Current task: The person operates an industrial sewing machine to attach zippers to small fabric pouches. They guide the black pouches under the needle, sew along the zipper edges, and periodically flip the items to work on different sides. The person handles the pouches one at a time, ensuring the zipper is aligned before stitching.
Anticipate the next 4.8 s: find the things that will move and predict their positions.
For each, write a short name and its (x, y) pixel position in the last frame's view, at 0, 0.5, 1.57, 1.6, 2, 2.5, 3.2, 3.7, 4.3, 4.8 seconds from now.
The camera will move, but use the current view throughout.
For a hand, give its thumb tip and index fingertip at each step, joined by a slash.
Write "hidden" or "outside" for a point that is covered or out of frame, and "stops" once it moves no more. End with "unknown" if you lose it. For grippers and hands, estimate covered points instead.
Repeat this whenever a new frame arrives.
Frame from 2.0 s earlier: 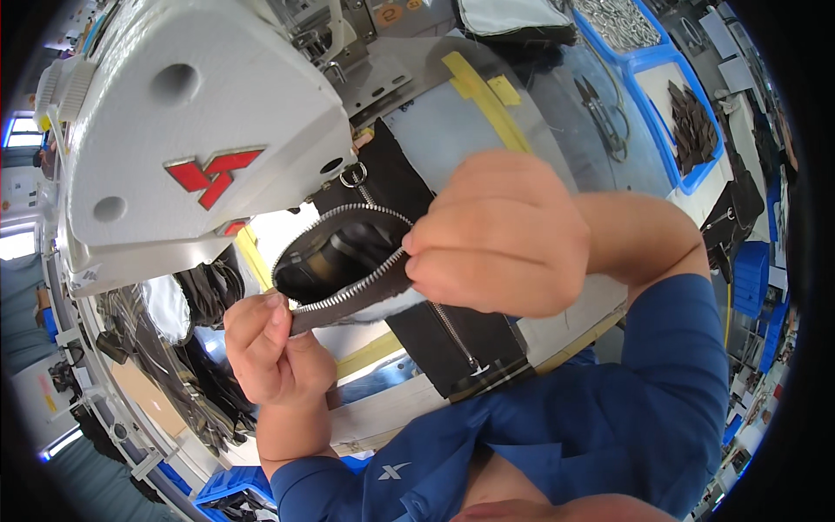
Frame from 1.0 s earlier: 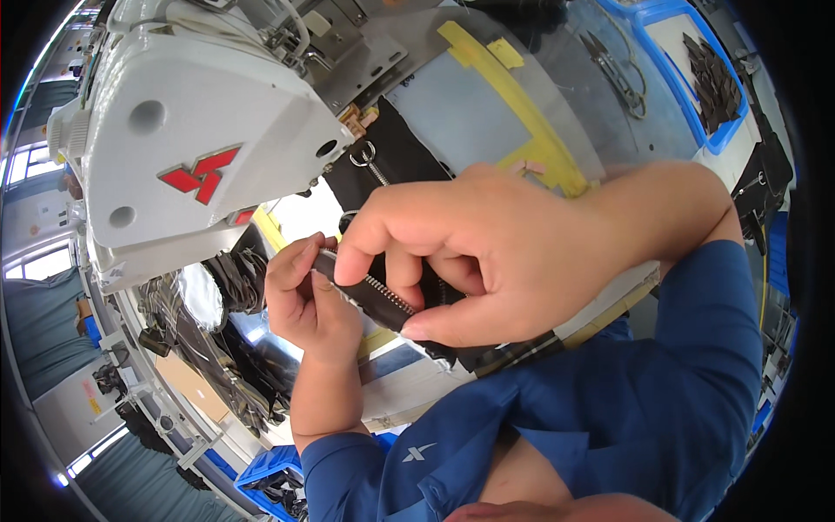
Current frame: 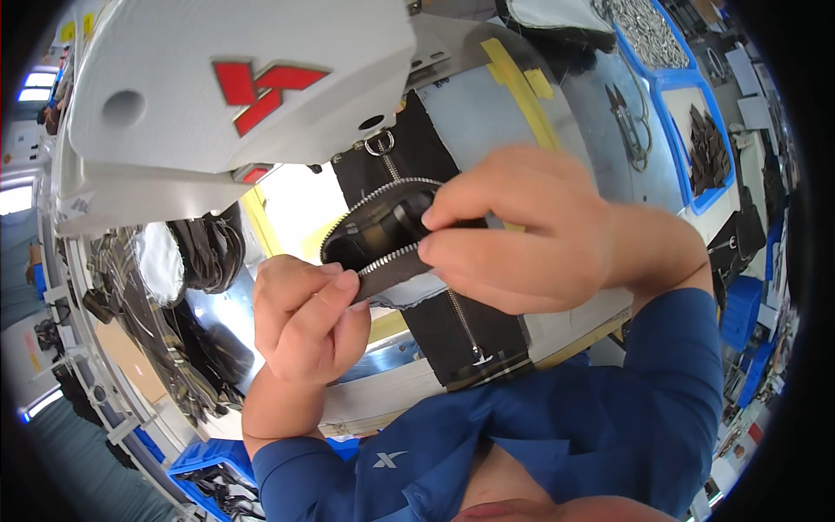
black zippered pouch with white lining: (389, 245) (393, 258) (430, 292) (429, 291) (414, 264) (426, 285) (420, 284) (420, 289) (424, 290) (425, 283)
left hand: (343, 288)/(345, 274) (360, 293)/(357, 284) (366, 250)/(369, 229) (365, 248)/(367, 224) (353, 227)/(346, 209) (345, 235)/(352, 222) (385, 256)/(378, 241) (388, 262)/(381, 251) (381, 253)/(375, 245) (378, 237)/(370, 234)
right hand: (448, 253)/(439, 248) (460, 267)/(452, 263) (427, 234)/(427, 220) (426, 232)/(427, 219) (425, 208)/(425, 200) (427, 209)/(430, 208) (425, 246)/(420, 236) (422, 244)/(421, 239) (420, 239)/(429, 235) (416, 222)/(426, 220)

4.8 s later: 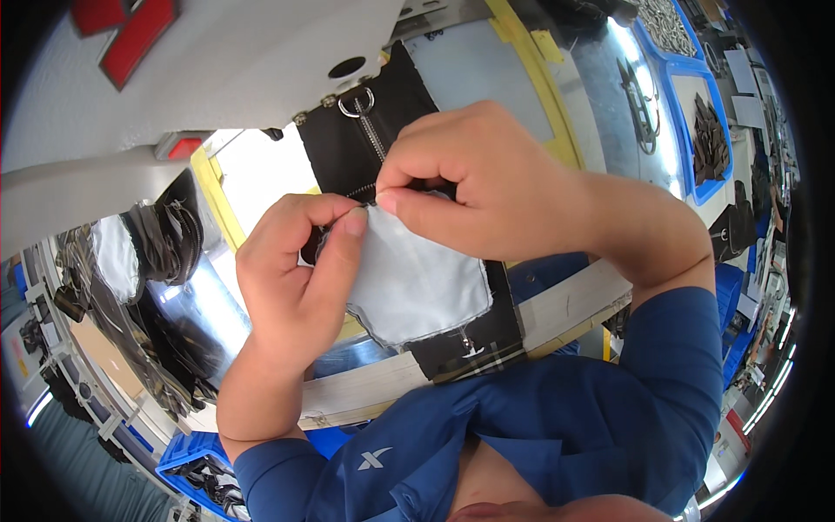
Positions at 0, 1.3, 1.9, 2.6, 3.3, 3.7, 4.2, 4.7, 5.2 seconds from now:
black zippered pouch with white lining: (411, 271) (349, 182) (363, 173) (386, 164) (405, 147) (398, 153) (412, 165) (401, 164) (399, 160)
left hand: (353, 216)/(344, 212) (293, 112)/(285, 90) (300, 115)/(288, 90) (315, 134)/(297, 113) (315, 124)/(303, 101) (288, 151)/(277, 130) (425, 255)/(392, 173) (409, 250)/(384, 163) (406, 254)/(381, 162)
right hand: (400, 199)/(412, 195) (379, 79)/(377, 77) (385, 72)/(388, 69) (391, 73)/(401, 67) (394, 71)/(399, 68) (386, 77)/(395, 72) (395, 79)/(411, 77) (386, 77)/(407, 77) (401, 84)/(413, 82)

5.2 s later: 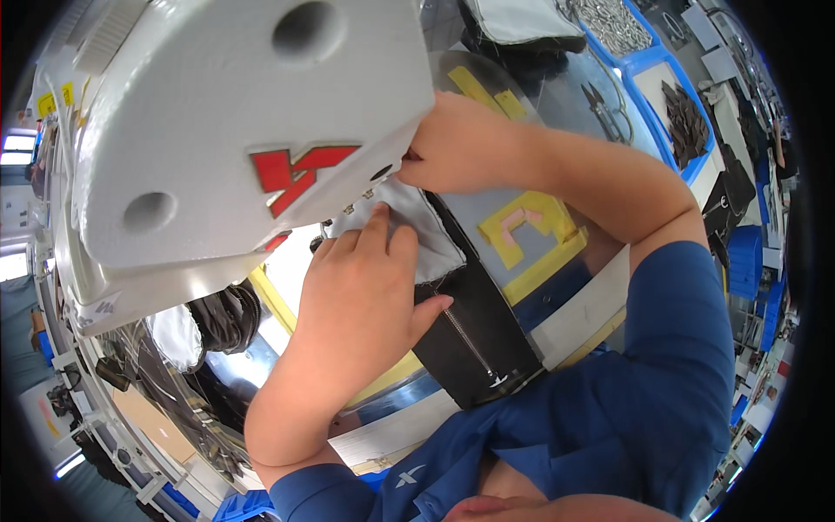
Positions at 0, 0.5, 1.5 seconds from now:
black zippered pouch with white lining: (411, 228) (410, 228) (412, 205)
left hand: (430, 304)/(397, 233) (430, 306)/(397, 236) (446, 273)/(410, 221)
right hand: (400, 163)/(410, 158) (396, 159)/(404, 152) (425, 167)/(433, 153)

